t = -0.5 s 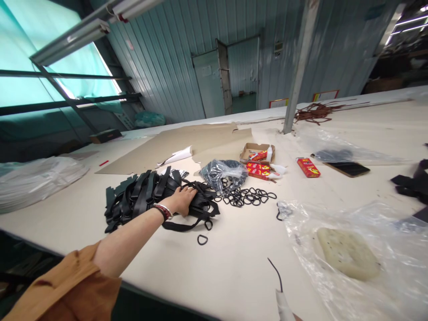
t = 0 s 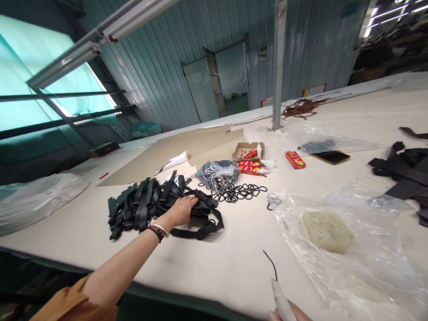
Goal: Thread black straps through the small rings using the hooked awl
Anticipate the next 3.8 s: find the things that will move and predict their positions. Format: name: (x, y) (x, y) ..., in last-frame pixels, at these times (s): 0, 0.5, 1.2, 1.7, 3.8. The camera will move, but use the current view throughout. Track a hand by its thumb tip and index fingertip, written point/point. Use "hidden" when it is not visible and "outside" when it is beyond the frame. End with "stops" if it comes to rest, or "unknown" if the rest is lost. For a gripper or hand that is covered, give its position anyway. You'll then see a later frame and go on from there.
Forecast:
hooked awl with white wrapped handle: hidden (289, 281) (242, 226) (264, 241) (252, 201)
bundle of flat black straps: (194, 210) (210, 231) (197, 230) (191, 231) (191, 231)
black webbing strap: hidden hidden (226, 230) (231, 242) hidden
left hand: (198, 213)/(201, 203) (208, 235)/(221, 217) (198, 237)/(213, 223) (190, 237)/(207, 224) unknown

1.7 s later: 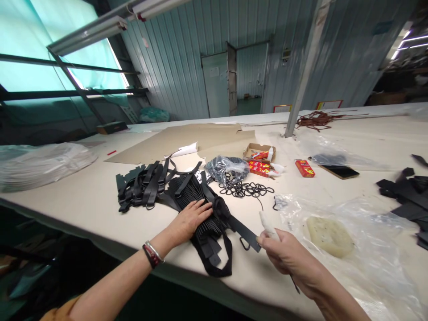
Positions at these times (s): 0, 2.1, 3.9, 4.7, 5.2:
hooked awl with white wrapped handle: (271, 232) (259, 197) (279, 292) outside outside
black webbing strap: (239, 228) hidden (254, 306) outside outside
right hand: (255, 234)/(263, 243) (252, 199)/(254, 199) (266, 296)/(263, 298) outside outside

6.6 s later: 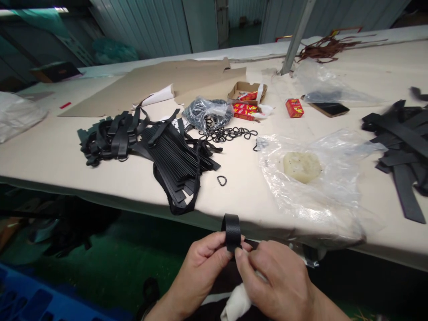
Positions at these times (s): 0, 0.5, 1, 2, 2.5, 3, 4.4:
hooked awl with white wrapped handle: (238, 301) (248, 305) (259, 236) (262, 231) (347, 203) (382, 157) (329, 209)
black webbing strap: (232, 232) (236, 234) (234, 229) (242, 220) (240, 208) (238, 198) (249, 211)
left hand: (234, 247)/(242, 240) (238, 250)/(251, 248) (239, 242)/(253, 251) (249, 236)/(252, 237) unknown
right hand: (244, 258)/(235, 260) (247, 263)/(240, 266) (240, 236)/(239, 247) (246, 228)/(253, 241) (323, 195)/(307, 192) (360, 151)/(342, 156) (340, 194)/(303, 207)

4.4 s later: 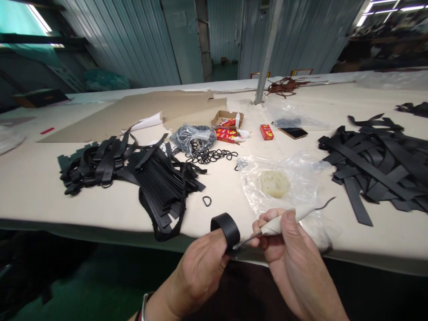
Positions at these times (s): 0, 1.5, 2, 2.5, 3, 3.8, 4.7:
hooked awl with white wrapped handle: (282, 222) (244, 238) (240, 247) (238, 237) (231, 253) (229, 262) (230, 256)
black webbing strap: (227, 230) (224, 249) (220, 250) (213, 247) (213, 258) (214, 248) (215, 243)
small black D-ring: hidden hidden (227, 292) (219, 276) hidden hidden hidden
left hand: (224, 254)/(241, 238) (232, 258)/(243, 274) (227, 260)/(239, 271) (220, 259)/(230, 248) (216, 272)/(229, 250) (208, 266)/(215, 270) (206, 269)/(208, 255)
right hand: (288, 208)/(266, 221) (231, 242)/(234, 260) (222, 248)/(225, 263) (225, 239)/(223, 249) (218, 260)/(225, 278) (221, 267)/(222, 279) (220, 257)/(220, 267)

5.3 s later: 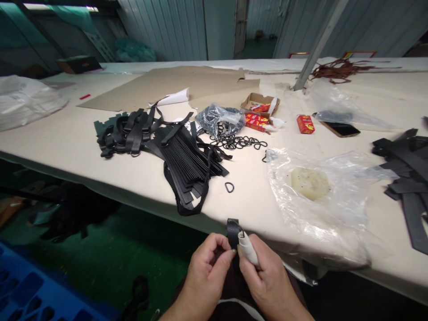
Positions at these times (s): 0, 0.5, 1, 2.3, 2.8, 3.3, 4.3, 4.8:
hooked awl with white wrapped handle: (248, 249) (257, 241) (258, 253) hidden hidden (254, 225) (252, 167) (237, 178)
black webbing strap: (233, 233) (232, 238) (235, 239) (101, 53) (153, 121) stops
black webbing strap: hidden hidden hidden hidden hidden (218, 157) (231, 166) (212, 162)
left hand: (232, 249)/(230, 257) (233, 244)/(226, 252) (232, 252)/(226, 244) (103, 51)/(117, 55) (199, 144)/(201, 140) (213, 160)/(211, 161) (214, 175)/(219, 164) (213, 163)/(219, 171)
right hand: (245, 252)/(244, 263) (245, 243)/(249, 261) (241, 255)/(245, 267) unknown

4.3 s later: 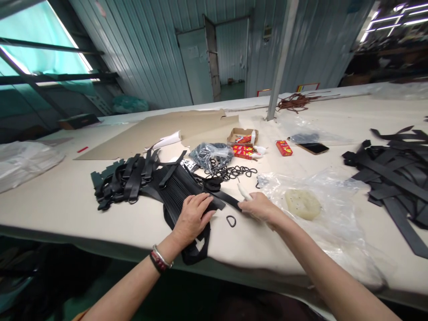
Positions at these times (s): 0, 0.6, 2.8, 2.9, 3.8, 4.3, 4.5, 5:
hooked awl with white wrapped handle: (247, 197) (235, 210) hidden hidden (262, 252) (259, 252) (250, 252) (244, 253)
black webbing strap: (227, 199) (209, 200) hidden hidden (239, 230) (234, 242) (229, 242) (225, 244)
left hand: (214, 212)/(216, 199) (211, 201)/(218, 207) unknown
right hand: (237, 203)/(242, 208) (234, 219)/(237, 219) unknown

